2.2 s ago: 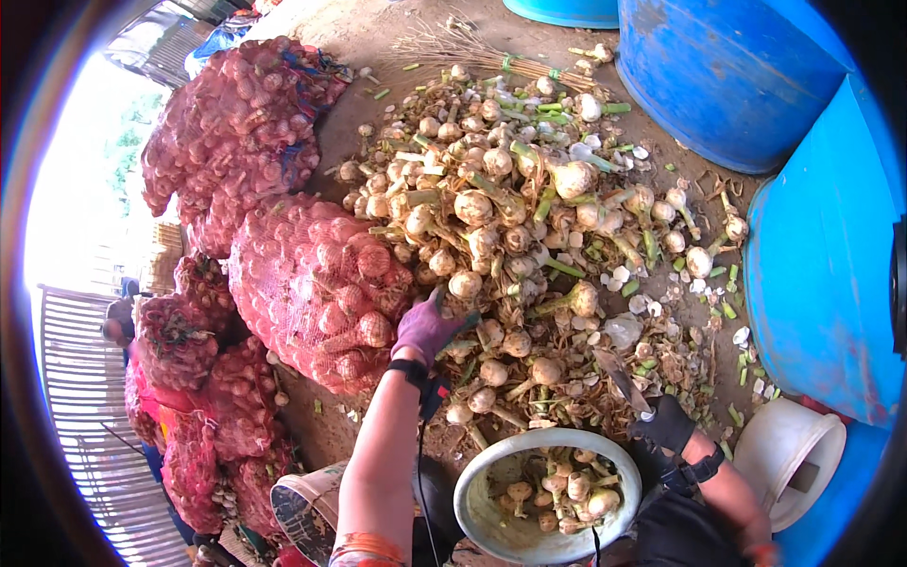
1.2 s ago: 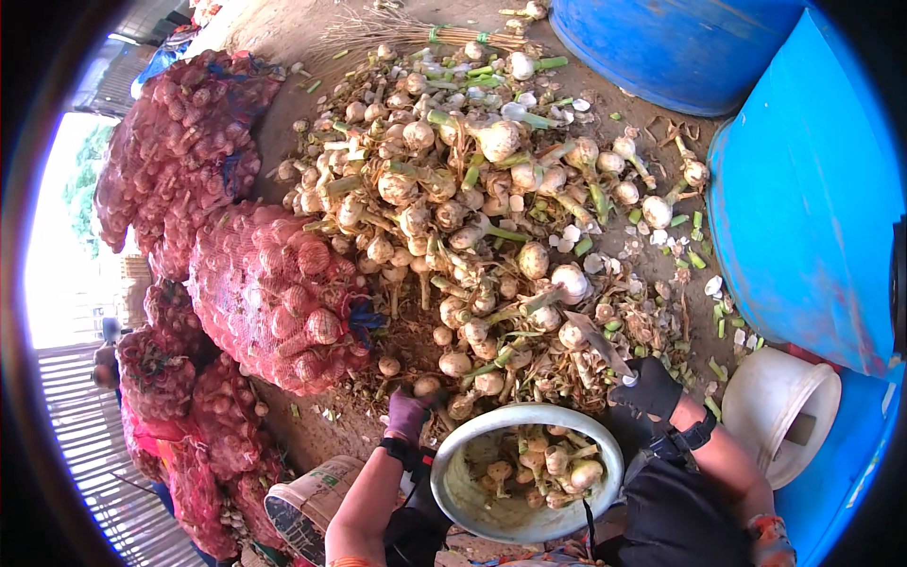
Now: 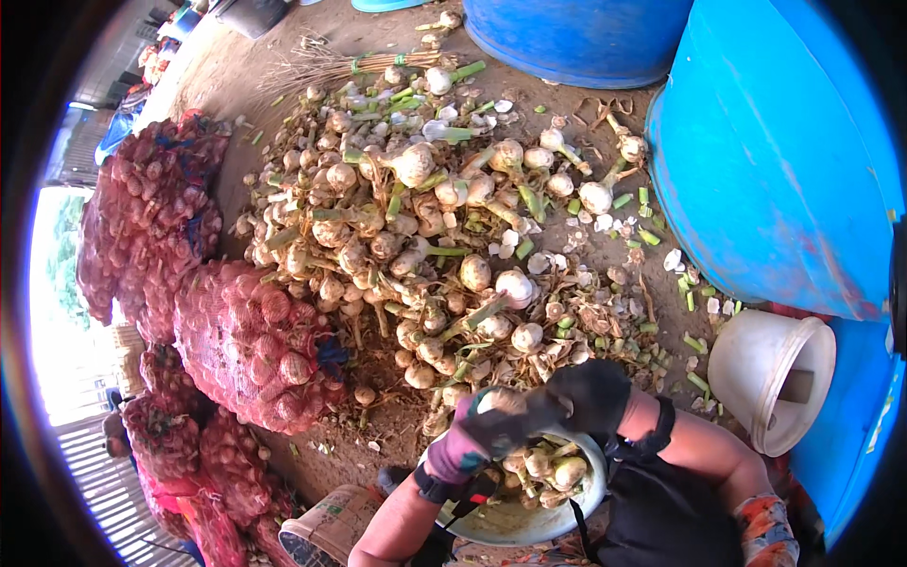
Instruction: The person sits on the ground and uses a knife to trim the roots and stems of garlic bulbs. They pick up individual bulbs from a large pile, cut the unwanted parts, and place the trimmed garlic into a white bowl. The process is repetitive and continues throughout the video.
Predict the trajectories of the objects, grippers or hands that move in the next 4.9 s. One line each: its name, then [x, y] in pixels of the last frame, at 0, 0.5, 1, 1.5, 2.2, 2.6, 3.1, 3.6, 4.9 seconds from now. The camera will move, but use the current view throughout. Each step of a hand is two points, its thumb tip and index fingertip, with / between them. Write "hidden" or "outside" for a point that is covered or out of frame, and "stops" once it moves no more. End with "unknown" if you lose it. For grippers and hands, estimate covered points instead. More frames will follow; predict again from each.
cleaver knife: [510, 422] [553, 328] [544, 336] [561, 361] [510, 399] [488, 447] [550, 343] [579, 312] [590, 302]
tan garlic bulb: [499, 405] [471, 376] [518, 451] [527, 467] [527, 467] hidden hidden hidden hidden
tan garlic bulb: [456, 395] [456, 395] [456, 395] [456, 395] [416, 378] [495, 409] [492, 403] [519, 419] [556, 439]
left hand: [531, 466]/[551, 418] [432, 388]/[487, 346] [529, 442]/[539, 426] [486, 460]/[484, 412] [434, 385]/[412, 368] [505, 420]/[512, 400] [506, 427]/[527, 380] [537, 414]/[545, 392] [520, 309]/[514, 270]
right hand: [568, 401]/[570, 392] [556, 409]/[562, 402] [565, 399]/[569, 384] [587, 399]/[590, 383] [557, 412]/[558, 396] [546, 434]/[542, 417] [560, 406]/[562, 395] [580, 396]/[585, 381] [605, 355]/[613, 348]

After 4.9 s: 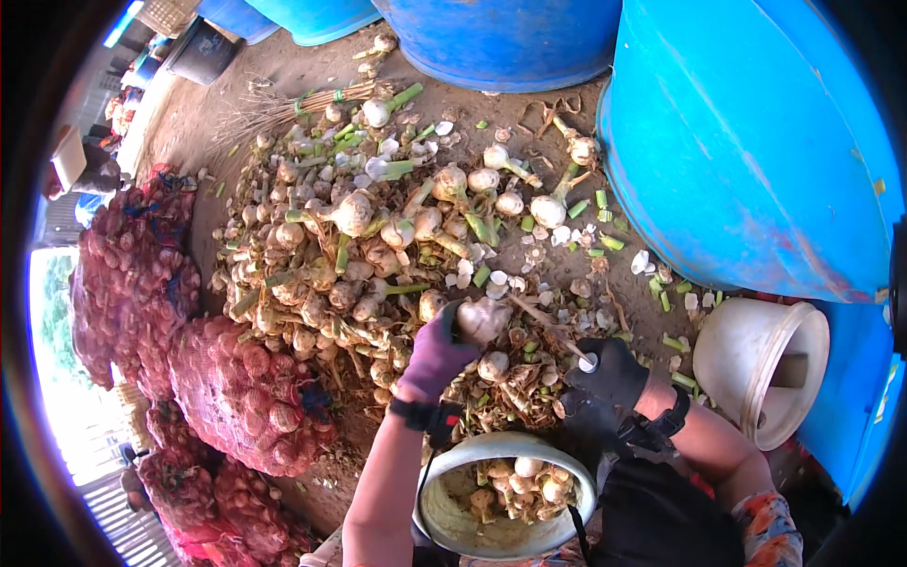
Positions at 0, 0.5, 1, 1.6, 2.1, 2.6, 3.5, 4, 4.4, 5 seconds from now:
cleaver knife: [547, 325] [487, 432] [486, 468] [496, 469] [510, 421] [524, 379] [512, 379] [526, 356] [522, 351] [483, 406]
large white garlic bulb: [482, 320] [475, 388] [490, 421] [493, 429] [498, 471] [438, 430] [461, 461] [498, 550] stops
garlic bulb with stalk: hidden hidden hidden hidden hidden hidden hidden hidden [391, 368] [447, 418]
left hand: [476, 342]/[466, 302] [453, 372]/[497, 362] [454, 413]/[517, 420] [471, 414]/[527, 420] [480, 467]/[538, 446] [412, 448]/[467, 379] [460, 444]/[471, 422] [431, 446]/[423, 415] [408, 370]/[396, 353] [483, 439]/[485, 403]
right hand: [569, 377]/[577, 367] [545, 425]/[547, 412] [545, 447]/[545, 434] [565, 453]/[553, 438] [568, 415]/[560, 404] [539, 434]/[542, 414] [543, 428]/[544, 409] [554, 411]/[554, 389] [546, 403]/[547, 384] [524, 419]/[527, 406]

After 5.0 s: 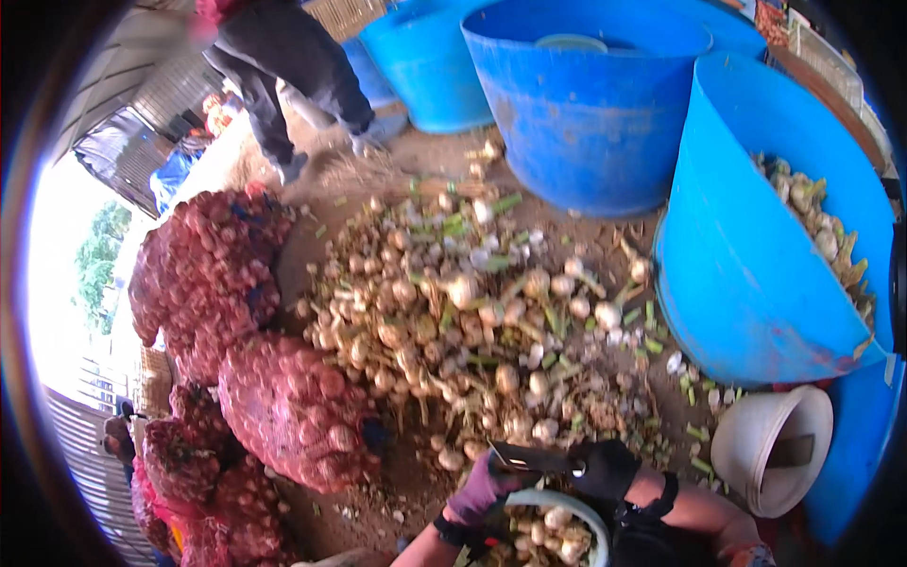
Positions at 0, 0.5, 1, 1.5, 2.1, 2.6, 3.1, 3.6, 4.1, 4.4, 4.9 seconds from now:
cleaver knife: [533, 459] [518, 498] [570, 449] [576, 421] [573, 411] [567, 447] [576, 433] [534, 465] [511, 502] [507, 514] [517, 517]
garlic bulb with stalk: [505, 461] [524, 469] [538, 514] [513, 462] [527, 503] [554, 513] [554, 513] [554, 513] hidden hidden hidden
tan garlic bulb: hidden [458, 456] [458, 456] [458, 456] [458, 456] [458, 456] [447, 464] [481, 465] [507, 475] [513, 480] [525, 487]
left hand: [531, 479]/[537, 453] [525, 477]/[527, 455] [536, 544]/[554, 496] [498, 469]/[528, 442] [539, 504]/[553, 495] [515, 517]/[529, 494] [451, 482]/[456, 461] [468, 469]/[484, 451] [512, 483]/[519, 466] [490, 465]/[551, 468] [495, 478]/[550, 485]
right hand: [564, 472]/[567, 465] [569, 492]/[566, 479] [599, 464]/[599, 457] [572, 490]/[575, 479] [584, 468]/[591, 456] [585, 484]/[592, 473] [588, 476]/[591, 463] [565, 487]/[572, 477] [563, 499]/[561, 487] [563, 506]/[557, 494] [572, 504]/[564, 493]

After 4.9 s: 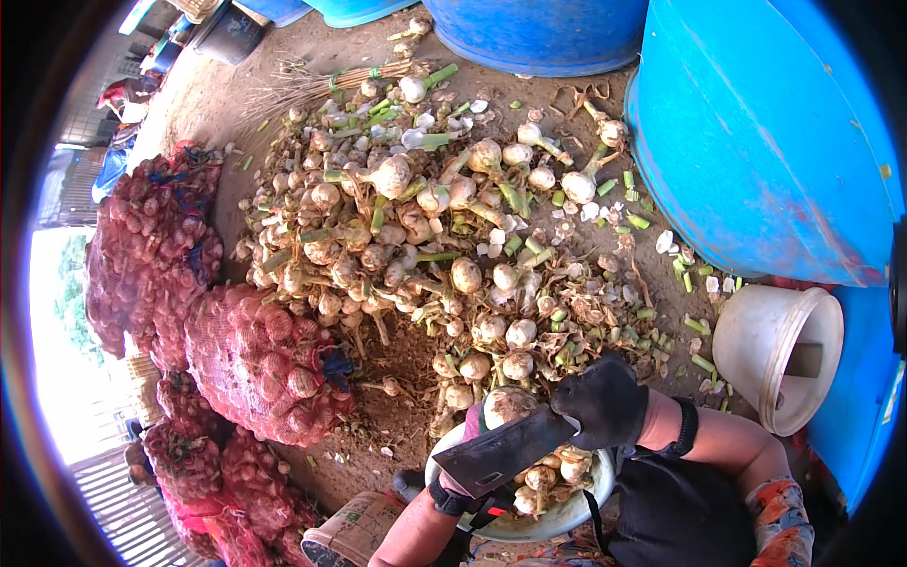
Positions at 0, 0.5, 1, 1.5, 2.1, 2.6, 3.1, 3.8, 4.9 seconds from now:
cleaver knife: [503, 451] [554, 323] [559, 316] [544, 391] [562, 317] [522, 366] [504, 414] [571, 317] [564, 329]
tan garlic bulb: [509, 408] [497, 404] [512, 427] [501, 446] [550, 436] [550, 436] [550, 436] [550, 436] hidden
garlic bulb with green stalk: [489, 329] [489, 329] [489, 329] [489, 329] [487, 329] [487, 337] [510, 373] [481, 352] [554, 461]
left hand: [472, 399]/[538, 402] [515, 436]/[516, 384] [473, 406]/[520, 390] [510, 441]/[535, 417] [506, 322]/[480, 328] [496, 357]/[484, 321] [519, 383]/[512, 352] [427, 359]/[500, 333] [520, 407]/[516, 384]
right hand: [567, 428]/[556, 415] [576, 381]/[583, 375] [573, 395]/[575, 379] [578, 407]/[582, 392] [583, 371]/[589, 359] [571, 378]/[572, 365] [558, 413]/[568, 391] [579, 376]/[588, 362] [590, 375]/[596, 363]

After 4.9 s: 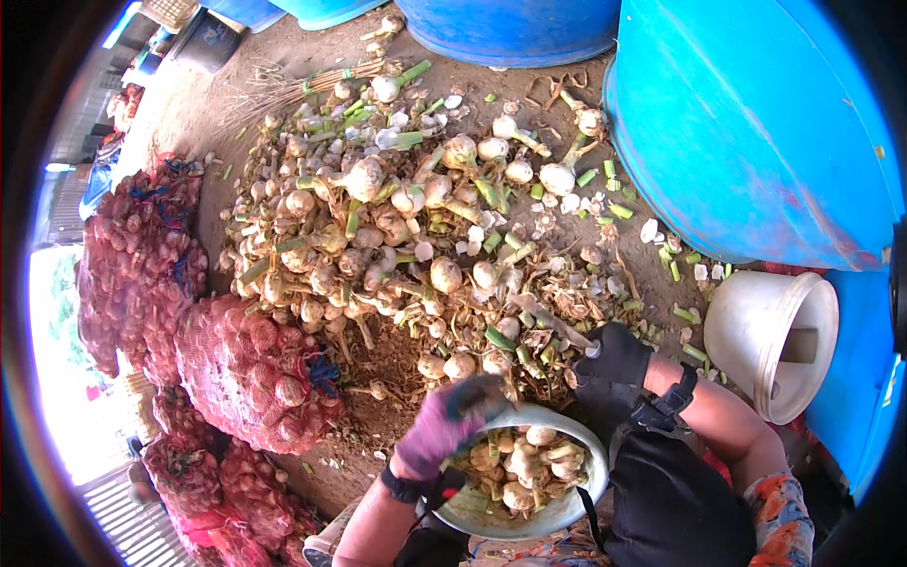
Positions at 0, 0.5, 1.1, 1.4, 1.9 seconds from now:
cleaver knife: [553, 323] [560, 298] [505, 401] [532, 358] [541, 335]
pale garlic bulb: [507, 329] [501, 310] [514, 361] [522, 404] [522, 375]
left hand: [507, 408]/[504, 383] [518, 328]/[490, 296] [511, 373]/[511, 345] [526, 445]/[537, 382] [544, 398]/[523, 343]
right hand: [581, 370]/[587, 357] [580, 350]/[585, 341] [568, 391]/[568, 378] [583, 359]/[579, 350] [549, 396]/[562, 366]

